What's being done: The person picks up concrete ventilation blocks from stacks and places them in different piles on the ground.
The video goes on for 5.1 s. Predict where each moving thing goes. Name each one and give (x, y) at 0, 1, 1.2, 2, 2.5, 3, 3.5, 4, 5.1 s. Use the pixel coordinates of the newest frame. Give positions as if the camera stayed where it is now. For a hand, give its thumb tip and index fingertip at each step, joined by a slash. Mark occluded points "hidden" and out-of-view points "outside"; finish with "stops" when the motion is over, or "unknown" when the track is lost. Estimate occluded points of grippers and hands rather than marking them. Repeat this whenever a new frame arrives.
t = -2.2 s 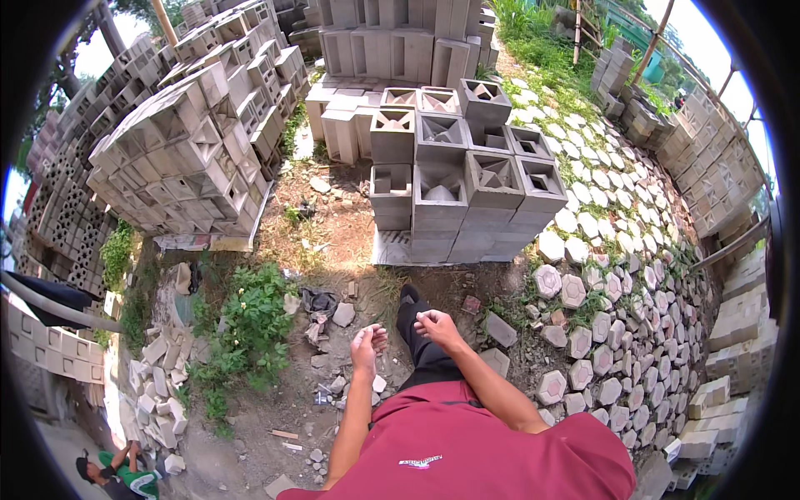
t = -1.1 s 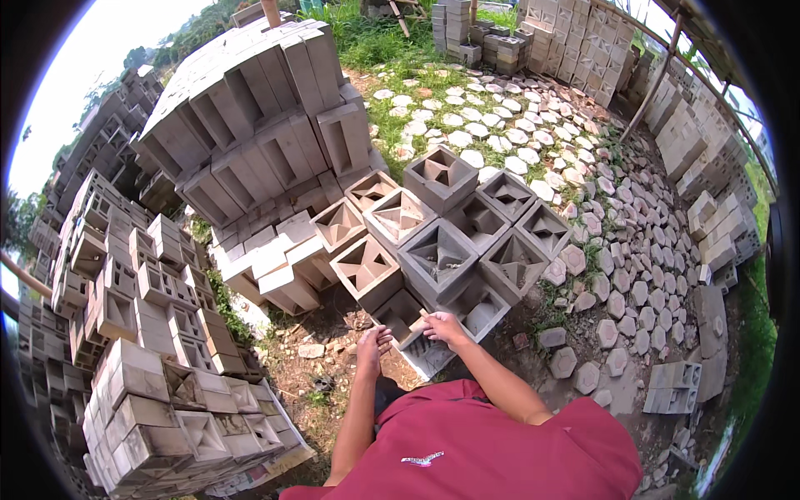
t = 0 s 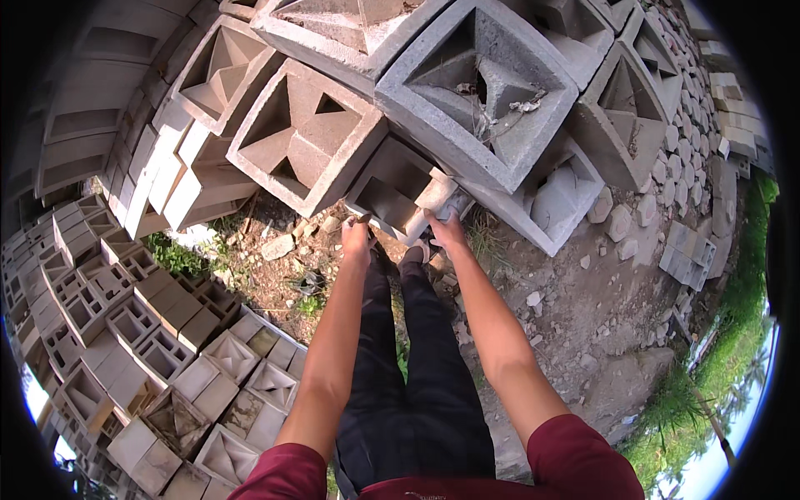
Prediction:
square concrete ventilation block: (398, 190) (431, 290) (450, 347) (492, 438) (539, 467) (617, 426) (678, 396) (700, 359) (711, 314)
left hand: (368, 214)/(363, 215) (336, 261)/(350, 259) (403, 281)/(415, 280) (526, 414)/(513, 412) (593, 455)/(576, 453) (661, 396)/(640, 399) (709, 367)/(694, 372) (720, 335)/(710, 338) (721, 297)/(713, 293)
right hand: (425, 213)/(448, 208) (446, 329)/(453, 317) (461, 386)/(470, 368) (510, 449)/(506, 428) (531, 475)/(534, 455) (597, 449)/(605, 430) (659, 429)/(662, 406) (692, 382)/(686, 369) (705, 326)/(702, 321)

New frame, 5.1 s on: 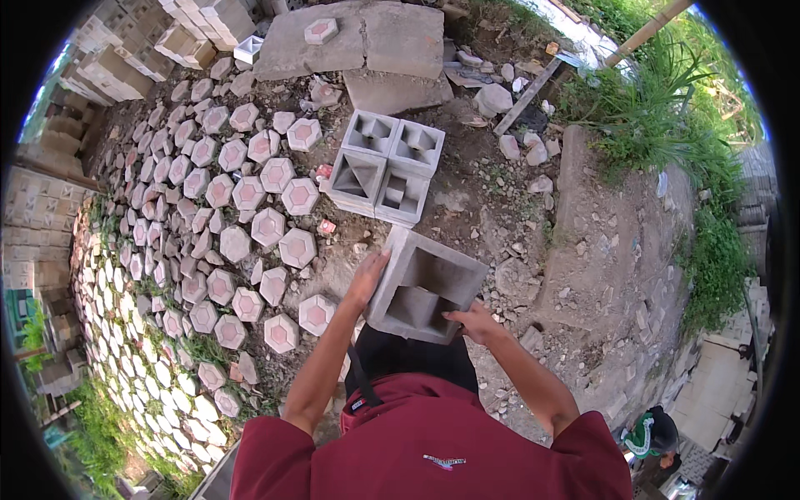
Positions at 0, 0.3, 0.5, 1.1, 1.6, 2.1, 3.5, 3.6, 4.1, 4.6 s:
square concrete ventilation block: (425, 287) (420, 242) (416, 222) (404, 194) (405, 195) (407, 176) hidden hidden hidden hidden
left hand: (384, 254)/(387, 255) (369, 221)/(371, 228) (367, 233)/(382, 233) (372, 208)/(378, 201) (370, 208)/(376, 204) (374, 197)/(388, 196) (436, 473)/(427, 462) (439, 473)/(430, 464) outside outside
right hand: (448, 316)/(446, 301) (439, 272)/(436, 265) (431, 247)/(431, 243) (420, 211)/(420, 211) (419, 211)/(420, 209) (434, 191)/(434, 192) (390, 449)/(389, 444) (391, 454)/(390, 449) (357, 499)/(356, 494) outside

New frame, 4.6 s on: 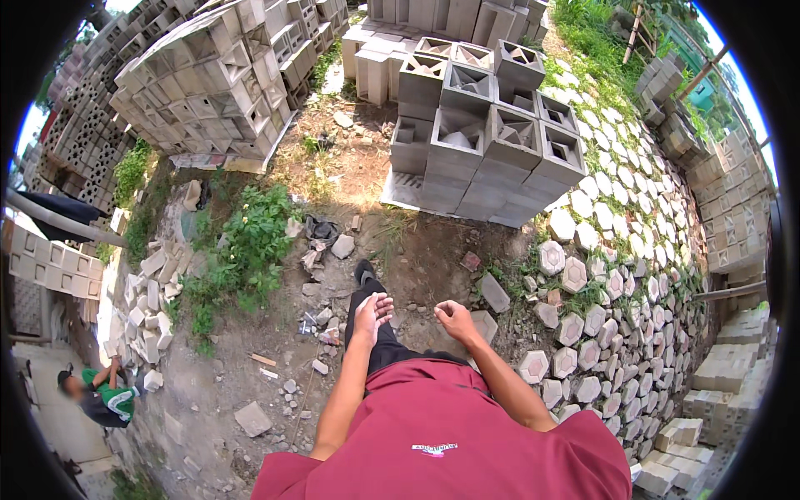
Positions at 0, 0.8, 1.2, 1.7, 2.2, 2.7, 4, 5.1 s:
square concrete ventilation block: (411, 141) (411, 141) (406, 145) (409, 151) (402, 141) (357, 109) (396, 227) (435, 468)
left hand: (374, 294)/(386, 295) (322, 143)/(330, 150) (360, 139)/(365, 144) (360, 147)/(362, 154) (357, 135)/(359, 142) (360, 122)/(362, 139) (475, 194)/(441, 231) (491, 442)/(472, 435)
right hand: (437, 309)/(438, 309) (379, 145)/(386, 147) (383, 152)/(395, 152) (390, 155)/(397, 154) (386, 141)/(394, 146) (357, 79)/(356, 87) (338, 272)/(360, 273) (440, 476)/(412, 484)

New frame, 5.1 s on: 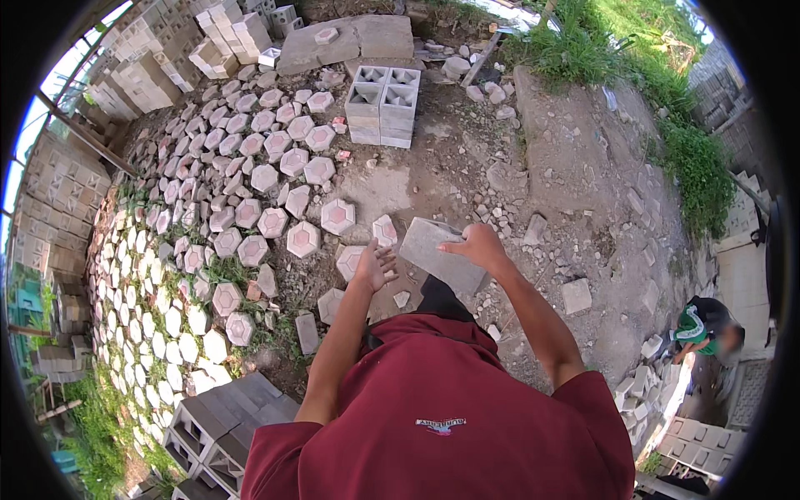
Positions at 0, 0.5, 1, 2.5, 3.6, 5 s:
square concrete ventilation block: (444, 255) (456, 176) (422, 135) (397, 179) stops
left hand: (376, 238)/(391, 249) (417, 156)/(433, 179) (402, 140)/(411, 151) (383, 182)/(382, 177) (328, 164)/(331, 161) (329, 153)/(328, 152)
right hand: (444, 250)/(474, 248) (455, 177)/(470, 169) (418, 135)/(432, 131) (397, 190)/(399, 189) (367, 180)/(366, 170) (336, 153)/(341, 149)

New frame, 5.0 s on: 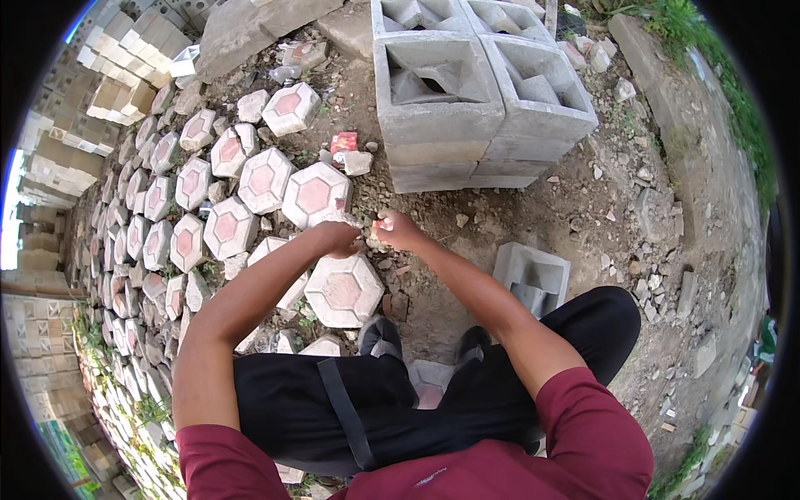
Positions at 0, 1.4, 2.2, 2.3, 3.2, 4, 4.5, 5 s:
small red packet: (380, 227) (263, 220) stops
left hand: (361, 250)/(355, 239) (359, 279)/(356, 266) (355, 291)/(351, 278) (358, 287)/(355, 274) (380, 280)/(378, 267) (372, 280)/(369, 268) (363, 295)/(359, 280) (375, 279)/(374, 265)
right hand: (372, 232)/(379, 215) (396, 259)/(388, 246) (397, 238)/(396, 237) (401, 239)/(401, 238) (418, 267)/(420, 262) (419, 267)/(421, 255) (429, 235)/(431, 218) (470, 236)/(468, 231)

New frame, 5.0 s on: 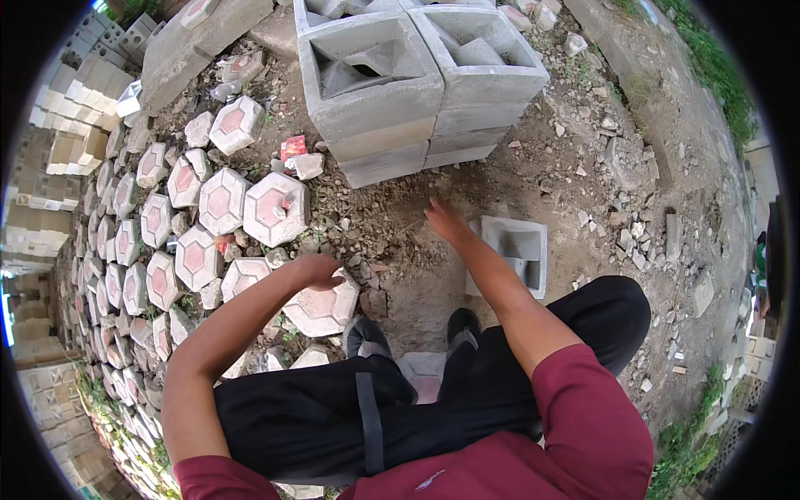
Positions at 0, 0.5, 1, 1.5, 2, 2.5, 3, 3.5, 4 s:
square concrete ventilation block: (511, 256) (511, 256) (506, 257) (497, 254) (404, 216) (394, 210) stops
left hand: (344, 281)/(340, 267) (389, 246)/(386, 231) (492, 266)/(466, 241) (476, 264)/(456, 236) (377, 225)/(360, 210) (365, 221)/(355, 212) (370, 225)/(353, 209) (369, 227)/(351, 210) (371, 229)/(352, 221)
right hand: (434, 217)/(431, 213) (510, 190)/(516, 179) (534, 250)/(541, 250) (529, 259)/(532, 247) (442, 209)/(443, 196) (427, 202)/(429, 191) (427, 210)/(436, 200) (425, 214)/(434, 206) (425, 214)/(442, 203)

